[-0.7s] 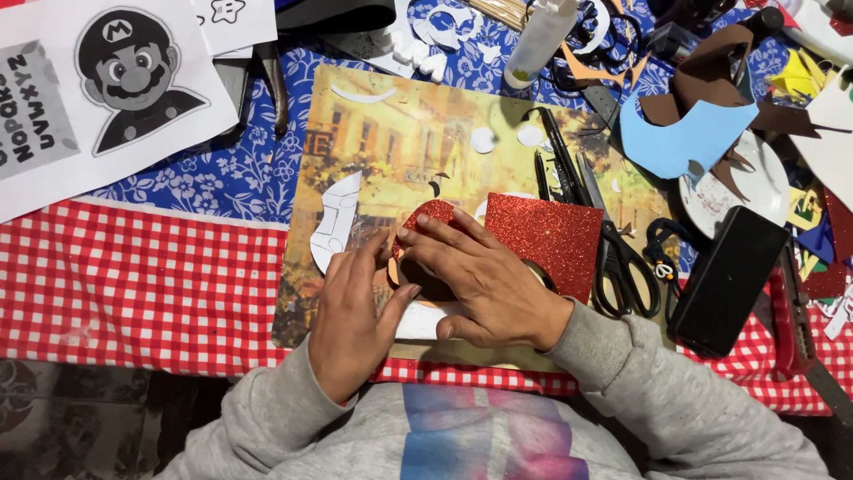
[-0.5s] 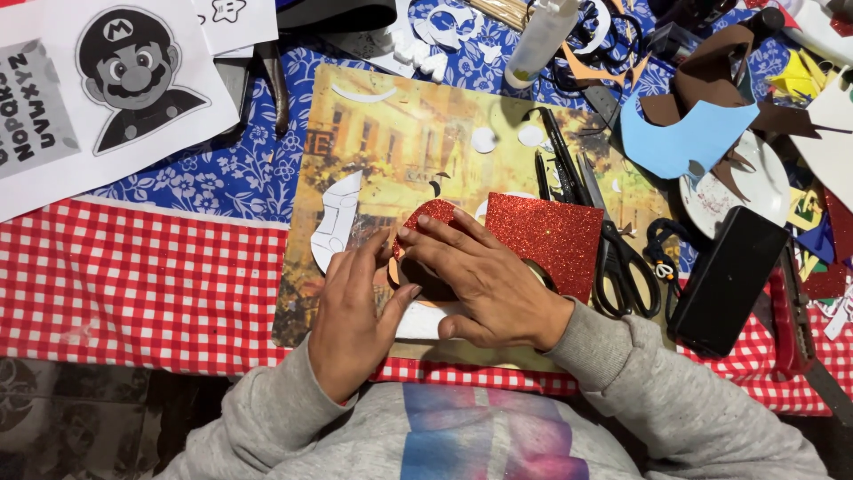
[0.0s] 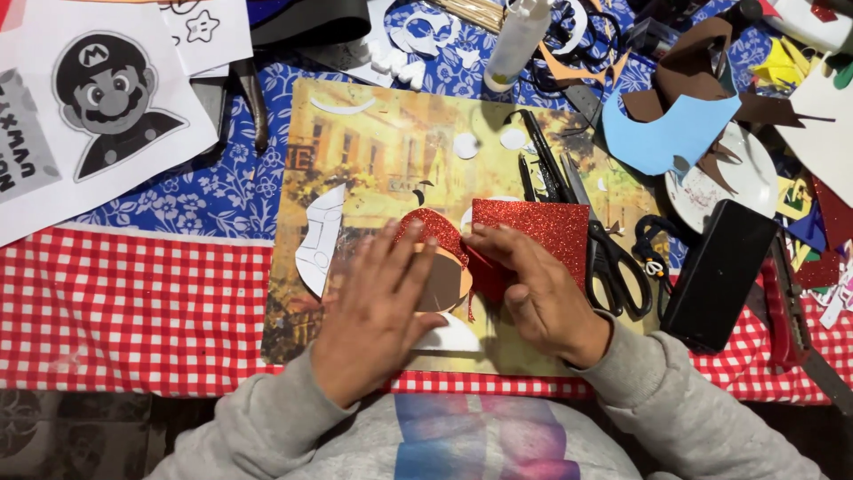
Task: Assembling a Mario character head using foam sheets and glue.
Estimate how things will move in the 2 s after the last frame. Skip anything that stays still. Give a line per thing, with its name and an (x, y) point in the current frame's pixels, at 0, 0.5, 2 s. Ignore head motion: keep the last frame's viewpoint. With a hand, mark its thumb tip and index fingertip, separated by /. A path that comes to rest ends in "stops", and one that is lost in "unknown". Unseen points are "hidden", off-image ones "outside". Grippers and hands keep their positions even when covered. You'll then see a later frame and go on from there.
left hand: (440, 316)/(426, 237) (468, 338)/(455, 243) (407, 305)/(375, 251)
right hand: (510, 292)/(485, 230) (521, 285)/(492, 239) (538, 296)/(498, 247)

